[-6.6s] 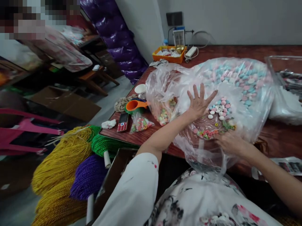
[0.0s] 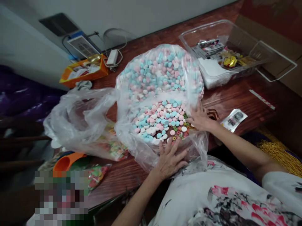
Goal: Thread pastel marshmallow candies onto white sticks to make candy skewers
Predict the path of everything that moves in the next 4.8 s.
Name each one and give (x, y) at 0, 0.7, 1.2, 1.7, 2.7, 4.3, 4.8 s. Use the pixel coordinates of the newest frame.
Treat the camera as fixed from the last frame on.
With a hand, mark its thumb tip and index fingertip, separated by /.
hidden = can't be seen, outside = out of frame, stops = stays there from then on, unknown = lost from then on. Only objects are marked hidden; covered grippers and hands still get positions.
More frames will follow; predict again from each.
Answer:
stack of printed wrappers: (234, 120) (234, 120) (234, 120) (209, 116) (203, 115) stops
bundle of white sticks: hidden hidden hidden hidden hidden (214, 52) (242, 23)
left hand: (184, 161)/(187, 149) (200, 156)/(202, 152) (201, 152)/(206, 148) (209, 153)/(216, 146) (173, 143)/(178, 140) (178, 152)/(183, 149) (179, 154)/(185, 150)
right hand: (188, 116)/(191, 102) (214, 103)/(211, 96) (240, 117)/(241, 109) (210, 122)/(209, 113) (222, 60)/(224, 62) (207, 58)/(209, 54) (254, 9)/(227, 31)

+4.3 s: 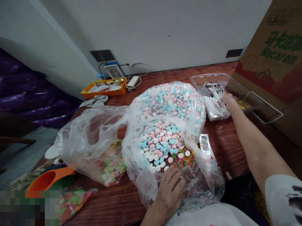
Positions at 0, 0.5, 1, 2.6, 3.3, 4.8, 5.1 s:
bundle of white sticks: (217, 94) (238, 82) (244, 134) (198, 159) (194, 157) (191, 164) (196, 162)
blue marshmallow: hidden hidden hidden hidden (171, 156) (176, 161) (184, 162)
left hand: (178, 185)/(185, 181) (179, 187)/(186, 183) (188, 189)/(193, 187) (170, 165)/(171, 168) (172, 155)/(168, 157) (178, 164)/(178, 157) (186, 171)/(190, 161)
right hand: (212, 97)/(213, 94) (246, 76)/(228, 84) (229, 136)/(230, 139) (185, 173)/(191, 178) (185, 169)/(190, 173) (190, 171)/(184, 166) (192, 173)/(192, 178)

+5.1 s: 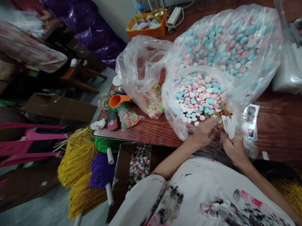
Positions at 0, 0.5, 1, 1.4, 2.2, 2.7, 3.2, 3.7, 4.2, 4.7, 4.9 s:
bundle of white sticks: (230, 126) (226, 119) (227, 122) (230, 124) (231, 123) (228, 123) (226, 129) (225, 129) (224, 127) (223, 120) (229, 117)
white skewer stick: (221, 124) (215, 117) (215, 118) (216, 119) (223, 121) (219, 123) (214, 125) (209, 126) (211, 127) (212, 117) (214, 117)
blue marshmallow: (218, 121) (217, 119) (216, 121) (217, 122) (220, 124) (222, 125) (219, 129) (214, 129) (213, 129) (213, 119) (217, 119)
blue marshmallow: hidden hidden (209, 111) (210, 112) (221, 118) (220, 123) (217, 127) (212, 127) (211, 127) (211, 116) (214, 117)
yellow candy ring: hidden hidden hidden hidden hidden hidden hidden (200, 121) (208, 122) (209, 114) (211, 114)
left hand: (217, 129)/(225, 121) (210, 108)/(211, 108) (210, 110)/(210, 106) (211, 113)/(210, 109) (221, 123)/(227, 117) (199, 124)/(201, 123) (199, 126)/(199, 125) (205, 126)/(202, 122) (207, 125)/(209, 123) (211, 114)/(210, 103) (199, 127)/(199, 127)
right hand: (221, 133)/(220, 137) (219, 124)/(219, 129) (219, 127)/(216, 128) (219, 128)/(216, 127) (221, 128)/(219, 132) (224, 129)/(223, 131) (223, 134)/(219, 136) (218, 134)/(214, 136) (217, 132)/(218, 139) (213, 123)/(212, 126) (218, 122)/(220, 130)

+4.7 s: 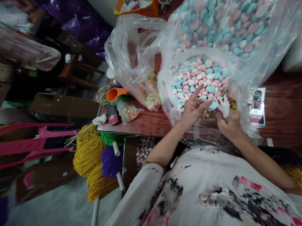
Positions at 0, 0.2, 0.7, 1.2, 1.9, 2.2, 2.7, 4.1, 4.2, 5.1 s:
bundle of white sticks: (225, 107) (231, 105) (236, 110) (242, 108) (221, 118) (224, 118) (229, 122) (228, 119) (226, 120) (231, 119)
white skewer stick: (213, 105) (215, 105) (216, 110) (222, 106) (207, 115) (208, 114) (210, 117) (214, 112) (214, 113) (213, 111)
blue marshmallow: (214, 107) (218, 107) (219, 113) (226, 109) (211, 117) (212, 117) (213, 119) (217, 116) (216, 117) (216, 115)
blue marshmallow: (212, 105) (215, 105) (216, 111) (223, 107) (208, 115) (209, 115) (210, 117) (215, 113) (214, 115) (214, 112)
yellow candy ring: (209, 102) (212, 102) (212, 108) (219, 103) (204, 113) (205, 113) (207, 115) hidden hidden (213, 109)
white marshmallow: hidden hidden hidden hidden (192, 111) (196, 108) (202, 110) (212, 109) (210, 110) (212, 106)
left hand: (211, 102)/(210, 90) (200, 117)/(200, 117) (202, 113)/(199, 114) (193, 118)/(194, 115) (194, 110)/(195, 111) (196, 108)/(196, 105) (204, 114)/(204, 109) (206, 105)/(205, 98) (205, 104)/(204, 98) (210, 110)/(206, 101)
right hand: (214, 111)/(213, 115) (219, 110)/(222, 119) (220, 116)/(224, 125) (226, 114)/(228, 122) (216, 122)/(215, 126) (216, 122)/(214, 125) (215, 125)/(214, 126) (219, 122)/(220, 125) (220, 123)/(219, 125) (217, 120)/(217, 125)

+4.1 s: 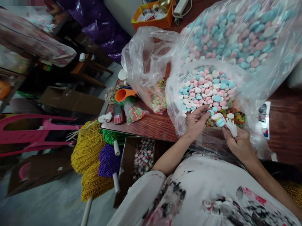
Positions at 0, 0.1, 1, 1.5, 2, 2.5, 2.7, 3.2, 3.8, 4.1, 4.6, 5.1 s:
bundle of white sticks: (232, 128) (231, 129) (236, 129) (229, 132) (228, 129) (276, 115) (271, 119) (259, 122) (236, 132) (250, 127) (272, 123) (261, 124)
white skewer stick: (219, 120) (218, 121) (218, 119) (217, 121) (221, 122) (248, 108) (242, 110) (237, 115) (224, 124) (229, 119) (244, 114) (238, 117)
blue marshmallow: (222, 124) (220, 126) (221, 123) (219, 125) (232, 119) (249, 112) (244, 114) (239, 118) (226, 127) (232, 122) (247, 118) (241, 121)
blue marshmallow: (220, 122) (218, 123) (219, 121) (217, 122) (231, 116) (248, 109) (243, 110) (237, 116) (225, 125) (230, 120) (245, 115) (239, 118)
yellow candy ring: hidden hidden (218, 118) (226, 114) (236, 110) (247, 106) (242, 108) (236, 113) (230, 116) (228, 117) (243, 112) (237, 116)
white marshmallow: (217, 117) (214, 118) (217, 115) (215, 118) (229, 111) (246, 104) (241, 106) (235, 111) (222, 121) (226, 116) (242, 110) (235, 114)
blue marshmallow: (210, 112) (210, 111) (213, 111) (213, 113) (220, 120) (246, 101) (240, 102) (234, 108) (221, 119) (224, 113) (241, 107) (234, 112)
left hand: (212, 113)/(210, 106) (211, 112)/(210, 106) (216, 118)/(212, 109) (213, 115)/(215, 110) (219, 126)/(222, 116) (216, 114)/(219, 110) (219, 123)/(222, 120) (222, 123)/(222, 123) (224, 119)/(217, 117) (223, 112)/(218, 106) (220, 123)/(223, 121) (215, 118)/(217, 116)
right hand: (223, 130)/(223, 134) (224, 131)/(222, 133) (222, 128)/(221, 133) (222, 134)/(217, 131) (223, 132)/(220, 130) (246, 119)/(242, 123) (244, 120)/(239, 120) (240, 126)/(236, 128) (233, 133)/(227, 132) (234, 130)/(230, 129) (247, 124)/(244, 123) (243, 127)/(240, 125)

